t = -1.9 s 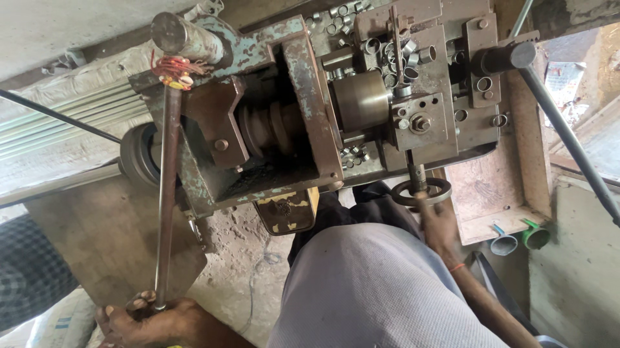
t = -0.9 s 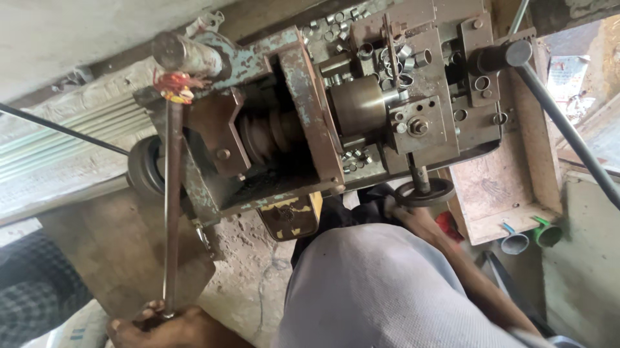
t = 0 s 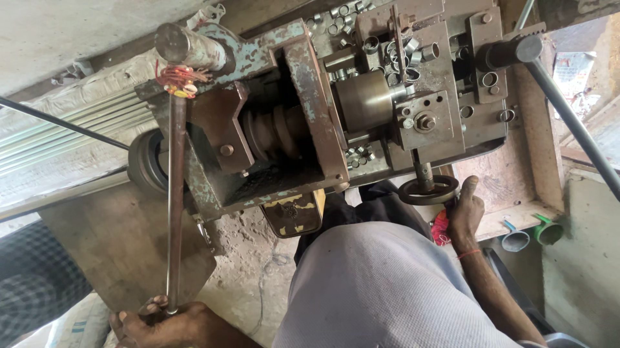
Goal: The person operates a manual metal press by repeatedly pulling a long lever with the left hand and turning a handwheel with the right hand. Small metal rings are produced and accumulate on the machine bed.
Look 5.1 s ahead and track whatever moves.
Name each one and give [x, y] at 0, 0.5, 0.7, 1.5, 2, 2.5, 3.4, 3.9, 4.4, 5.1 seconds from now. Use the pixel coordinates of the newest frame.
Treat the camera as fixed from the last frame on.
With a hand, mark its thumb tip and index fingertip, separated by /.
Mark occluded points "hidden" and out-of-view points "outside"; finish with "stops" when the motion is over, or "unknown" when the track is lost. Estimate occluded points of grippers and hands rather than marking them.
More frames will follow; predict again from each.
left hand: [131, 316]/[120, 314] [134, 312]/[119, 313] [134, 311]/[119, 313] [135, 299]/[116, 311] [121, 316]/[108, 314] [123, 315]/[114, 316] [149, 306]/[124, 316] [128, 304]/[112, 310] [120, 316]/[108, 315] [124, 313]/[114, 314]
right hand: [474, 179]/[450, 208] [416, 199]/[414, 204] [416, 196]/[413, 189] [414, 206]/[410, 203] [444, 189]/[429, 202] [473, 177]/[448, 203] [419, 198]/[412, 196] [429, 196]/[426, 185] [462, 180]/[437, 188] [432, 194]/[425, 211]

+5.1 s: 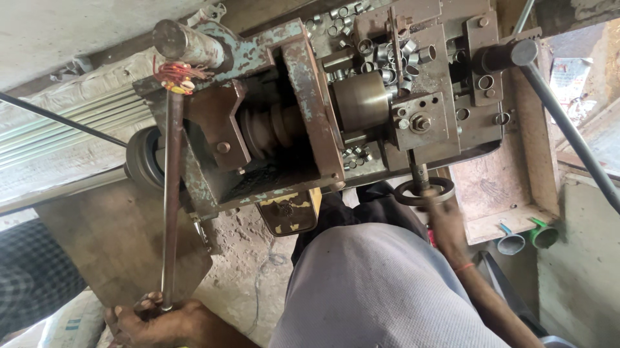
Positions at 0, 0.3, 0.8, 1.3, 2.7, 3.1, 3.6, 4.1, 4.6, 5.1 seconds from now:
left hand: [120, 312]/[109, 314] [113, 316]/[103, 314] [149, 305]/[125, 314] [117, 315]/[107, 311] [117, 318]/[108, 316] [136, 317]/[119, 315] [115, 319]/[110, 314] [118, 316]/[107, 312] stops
right hand: [430, 193]/[423, 211] [428, 193]/[423, 186] [415, 193]/[415, 186] [416, 198]/[413, 193] [435, 196]/[429, 198] [415, 195]/[411, 186] [416, 200]/[415, 196] [465, 180]/[437, 198] [450, 186]/[433, 207] [430, 202]/[424, 202]

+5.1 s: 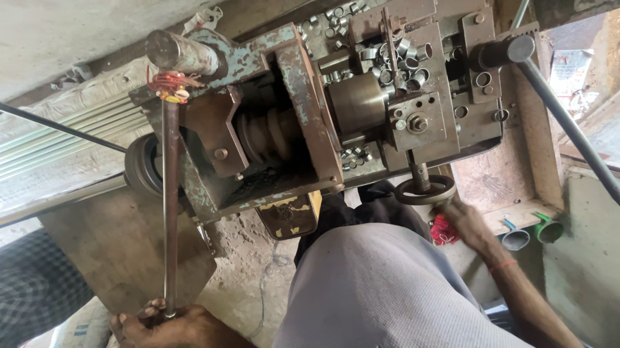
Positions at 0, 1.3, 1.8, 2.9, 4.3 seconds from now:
left hand: [121, 324]/[111, 318] [126, 319]/[116, 317] [125, 322]/[116, 319] [144, 307]/[122, 324] [149, 300]/[129, 311]
right hand: [433, 201]/[427, 201] [470, 178]/[442, 194] [470, 177]/[447, 204] [411, 205]/[404, 191] [436, 189]/[430, 209]

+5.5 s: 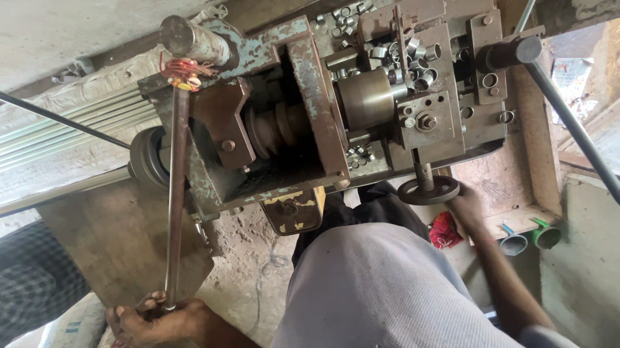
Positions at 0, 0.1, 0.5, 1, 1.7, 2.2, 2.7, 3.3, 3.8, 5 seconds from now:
left hand: [121, 310]/[110, 309] [123, 310]/[112, 310] [132, 302]/[116, 305] [128, 310]/[118, 305] [155, 305]/[138, 307] [142, 297]/[120, 313] [137, 303]/[122, 307] [127, 308]/[118, 301] [137, 305]/[117, 309] [147, 294]/[122, 305]
right hand: [430, 195]/[423, 191] [416, 197]/[415, 195] [473, 181]/[446, 192] [458, 186]/[442, 209] [412, 203]/[405, 197] [432, 200]/[433, 186] [470, 183]/[444, 192] [474, 179]/[448, 203] [439, 200]/[433, 201] [459, 186]/[435, 193]

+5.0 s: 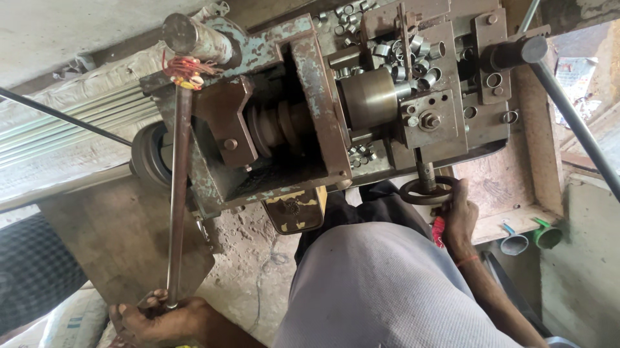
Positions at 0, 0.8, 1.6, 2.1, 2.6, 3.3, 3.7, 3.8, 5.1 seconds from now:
left hand: [146, 294]/[122, 305] [127, 309]/[118, 300] [145, 302]/[128, 306] [143, 289]/[121, 304] [137, 305]/[127, 307] [142, 300]/[124, 304] [137, 305]/[122, 307] [157, 295]/[134, 303] [132, 308]/[122, 306]
right hand: [459, 185]/[435, 192] [432, 190]/[419, 202] [416, 196]/[412, 190] [413, 198]/[411, 199] [475, 178]/[448, 201] [409, 196]/[409, 200] [423, 207]/[417, 207] [416, 207]/[414, 205] [476, 178]/[450, 206]

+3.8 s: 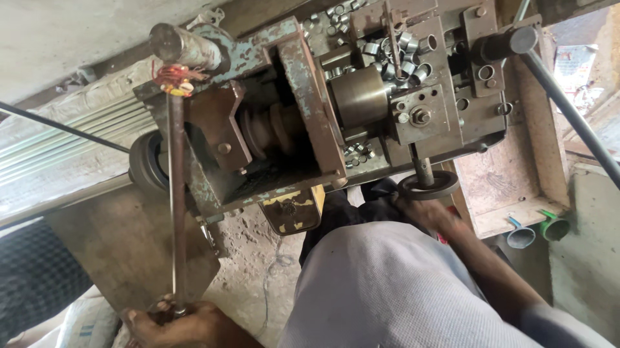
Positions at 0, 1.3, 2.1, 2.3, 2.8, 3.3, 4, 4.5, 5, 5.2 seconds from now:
left hand: [158, 304]/[136, 314] [137, 318]/[126, 316] [134, 318]/[122, 313] [133, 319]/[125, 312] [128, 321]/[129, 309] [130, 320]/[122, 310] [133, 319]/[122, 312] [132, 316]/[121, 307] [140, 315]/[136, 314] [131, 317]/[126, 308]
right hand: [416, 205]/[414, 203] [474, 174]/[450, 202] [440, 188]/[437, 185] [419, 207]/[417, 208] [418, 203]/[415, 196] [451, 183]/[432, 198] [473, 174]/[453, 201] [442, 191]/[439, 192] [420, 192]/[410, 187] [420, 202]/[411, 198]

